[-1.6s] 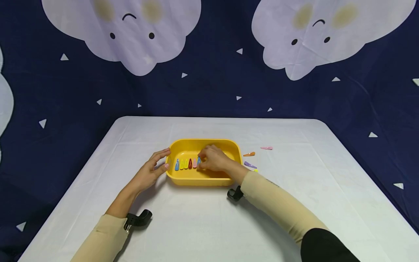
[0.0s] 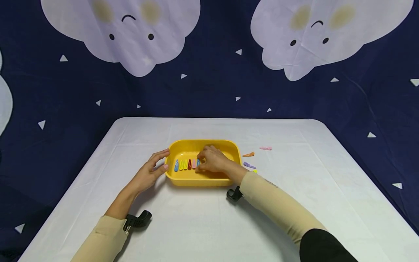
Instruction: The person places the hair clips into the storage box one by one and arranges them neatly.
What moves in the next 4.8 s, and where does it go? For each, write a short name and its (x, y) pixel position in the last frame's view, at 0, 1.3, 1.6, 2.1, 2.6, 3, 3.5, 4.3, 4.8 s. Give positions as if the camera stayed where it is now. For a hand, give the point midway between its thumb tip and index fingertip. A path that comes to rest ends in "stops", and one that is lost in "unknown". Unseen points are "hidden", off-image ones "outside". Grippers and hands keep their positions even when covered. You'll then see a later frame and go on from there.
right hand: (196, 165) (239, 141) (249, 152) (251, 168) (253, 176) (252, 177) (251, 172) stops

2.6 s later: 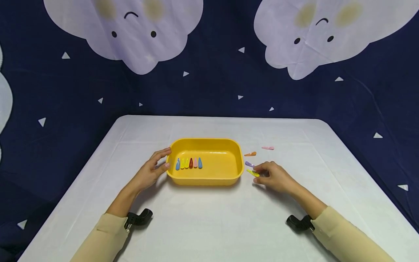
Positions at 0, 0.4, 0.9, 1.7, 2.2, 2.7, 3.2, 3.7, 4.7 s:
yellow hair clip: (253, 173) (254, 174) (253, 171) (253, 171) (253, 171) (253, 160) (241, 146) (224, 145) (204, 152)
right hand: (255, 175) (254, 176) (253, 172) (252, 173) (253, 172) (253, 160) (241, 147) (224, 145) (204, 154)

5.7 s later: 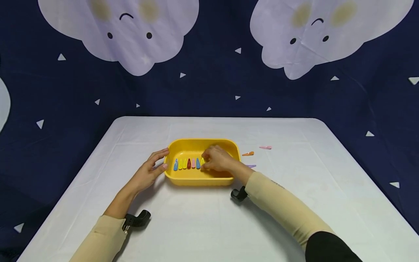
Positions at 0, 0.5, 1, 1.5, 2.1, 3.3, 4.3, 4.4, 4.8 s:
right hand: (202, 163) (202, 165) (202, 166) (202, 165) (205, 146) (248, 141) (249, 153) (250, 154) (248, 157)

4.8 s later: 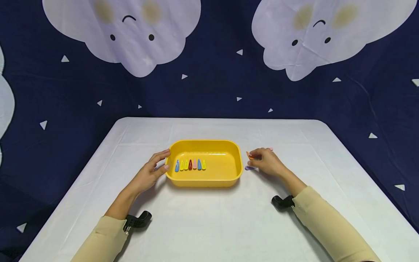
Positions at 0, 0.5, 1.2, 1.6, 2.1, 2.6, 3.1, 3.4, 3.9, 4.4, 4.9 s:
orange hair clip: (249, 155) (249, 156) (249, 156) (249, 156) (249, 156) (249, 156) (251, 152) (250, 146) (240, 143) (222, 148) (211, 152)
right hand: (249, 159) (249, 157) (250, 153) (250, 155) (250, 155) (250, 155) (251, 150) (250, 145) (240, 142) (222, 148) (210, 152)

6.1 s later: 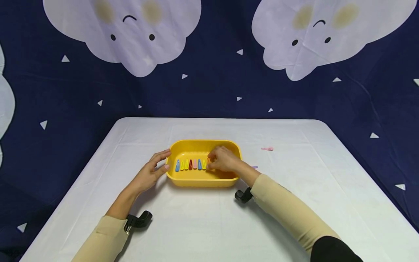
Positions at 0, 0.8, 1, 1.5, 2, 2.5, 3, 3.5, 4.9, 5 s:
right hand: (208, 164) (207, 166) (207, 166) (207, 163) (217, 145) (243, 145) (252, 162) (254, 169) stops

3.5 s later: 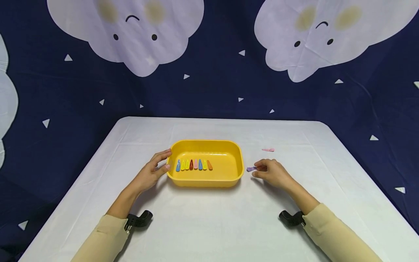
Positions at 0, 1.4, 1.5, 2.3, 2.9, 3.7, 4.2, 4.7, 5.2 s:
purple hair clip: (251, 169) (252, 168) (252, 168) (253, 162) (248, 147) (225, 150) (215, 155) (214, 162) (215, 165)
right hand: (255, 170) (253, 169) (253, 169) (254, 161) (248, 147) (224, 150) (215, 155) (214, 161) (215, 168)

